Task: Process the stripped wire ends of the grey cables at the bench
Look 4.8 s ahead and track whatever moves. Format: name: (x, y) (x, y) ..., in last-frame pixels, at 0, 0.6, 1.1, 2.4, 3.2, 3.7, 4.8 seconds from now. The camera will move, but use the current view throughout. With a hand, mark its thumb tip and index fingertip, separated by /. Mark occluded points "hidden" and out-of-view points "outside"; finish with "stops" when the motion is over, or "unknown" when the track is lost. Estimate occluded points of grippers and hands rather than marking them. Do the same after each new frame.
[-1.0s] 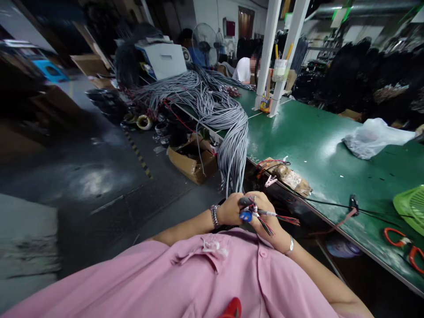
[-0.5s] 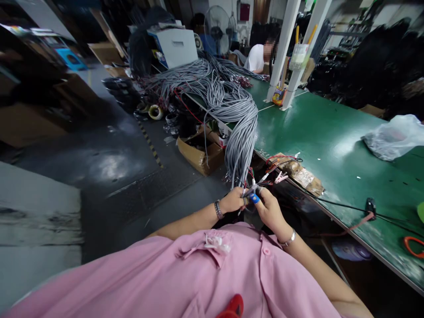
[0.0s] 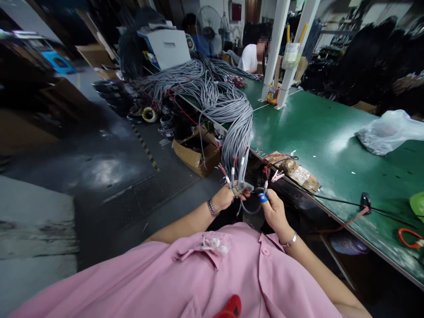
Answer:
bunch of grey cables with stripped ends: (238, 185) (247, 191) (254, 192) (253, 185) (259, 183) stops
left hand: (246, 187)/(249, 190) (260, 189)/(262, 195) (268, 199)/(262, 201) (268, 189)/(263, 191) (270, 184)/(269, 187) (271, 187)/(267, 190) (270, 184)/(266, 188)
right hand: (261, 196)/(260, 202) (258, 207)/(257, 209) (265, 193)/(266, 195) (288, 182)/(276, 186) (285, 171)/(277, 173) stops

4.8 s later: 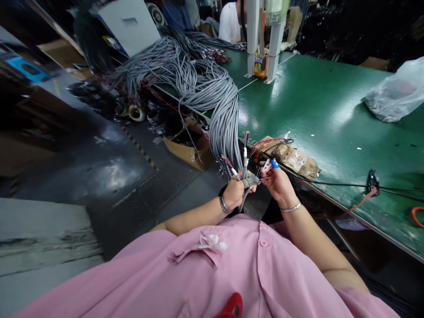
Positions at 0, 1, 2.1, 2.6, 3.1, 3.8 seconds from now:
right hand: (274, 161)/(266, 168) (280, 162)/(267, 169) (258, 184)/(258, 183) (259, 182)/(259, 183) (257, 180)/(257, 181) (280, 172)/(268, 176)

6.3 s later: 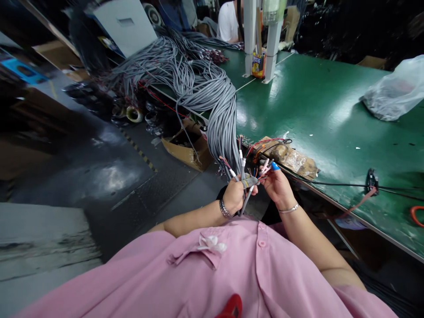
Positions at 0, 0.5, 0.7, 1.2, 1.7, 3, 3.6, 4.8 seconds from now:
right hand: (273, 164)/(266, 166) (275, 159)/(265, 165) (278, 161)/(266, 166) (273, 163)/(265, 166) (271, 162)/(266, 164) (257, 183)/(257, 186) (259, 183)/(260, 184) (277, 160)/(267, 165)

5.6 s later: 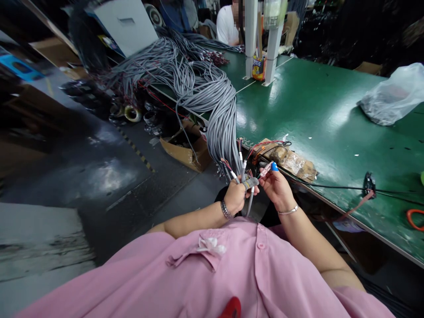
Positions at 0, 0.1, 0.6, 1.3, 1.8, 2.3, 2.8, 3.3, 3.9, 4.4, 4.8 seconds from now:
left hand: (257, 179)/(254, 183) (257, 179)/(254, 183) (258, 181)/(255, 186) (258, 191)/(256, 196) (254, 188)/(252, 192) (253, 184)/(252, 188) (260, 182)/(257, 188) (261, 182)/(258, 187) (257, 180)/(255, 183) (258, 182)/(255, 186) (254, 177)/(251, 181)
right hand: (272, 165)/(267, 168) (272, 164)/(267, 167) (272, 165)/(266, 167) (258, 189)/(257, 189) (257, 187)/(256, 189) (259, 185)/(260, 187) (274, 163)/(265, 170) (277, 164)/(265, 170) (273, 165)/(266, 170) (278, 165)/(266, 170) (272, 166)/(267, 169)

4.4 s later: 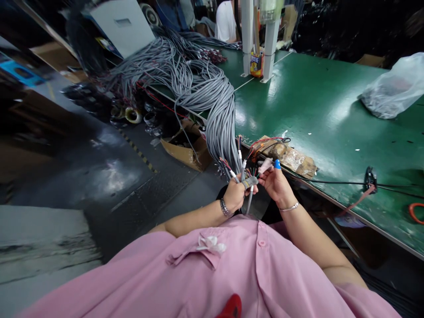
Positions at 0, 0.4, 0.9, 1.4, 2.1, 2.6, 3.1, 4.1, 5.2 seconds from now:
bunch of grey cables with stripped ends: (242, 180) (239, 178) (240, 178) (240, 179) (233, 183) (242, 202) (235, 219) (234, 197) (234, 184)
left hand: (256, 179)/(254, 183) (252, 174)/(250, 178) (255, 174)/(253, 178) (255, 175)/(252, 179) (248, 183)/(251, 182) (253, 209)/(258, 211) (243, 227)/(248, 219) (248, 195)/(253, 193) (249, 183)/(248, 191)
right hand: (277, 161)/(264, 167) (271, 163)/(266, 166) (273, 160)/(265, 165) (272, 160)/(267, 163) (274, 174)/(267, 175) (260, 194)/(255, 182) (248, 212)/(244, 206) (251, 196)/(251, 192) (254, 183)/(253, 184)

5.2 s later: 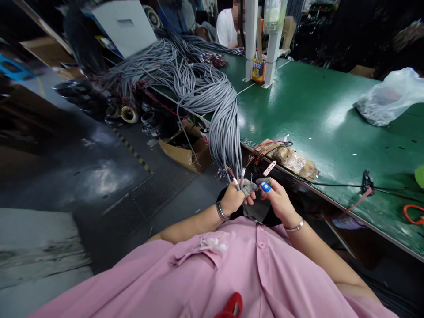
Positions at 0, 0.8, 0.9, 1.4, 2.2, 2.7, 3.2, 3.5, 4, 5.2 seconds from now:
bunch of grey cables with stripped ends: (240, 185) (244, 190) (242, 190) (241, 188) (241, 186) (239, 186) (239, 187) (238, 187) (242, 190) (249, 181)
left hand: (256, 185)/(254, 193) (261, 191)/(257, 197) (258, 189)/(256, 195) (258, 187)/(255, 194) (257, 186)/(254, 191) (255, 186)/(252, 190) (255, 186)/(252, 192) (254, 186)/(252, 191) (259, 190)/(256, 197) (264, 182)/(262, 185)
right hand: (261, 184)/(259, 186) (260, 184)/(261, 187) (260, 183)/(261, 186) (260, 187)/(261, 187) (261, 186)/(261, 187) (268, 180)/(259, 184) (259, 186)/(258, 187) (260, 187)/(260, 189) (260, 186)/(257, 185) (281, 165)/(270, 172)

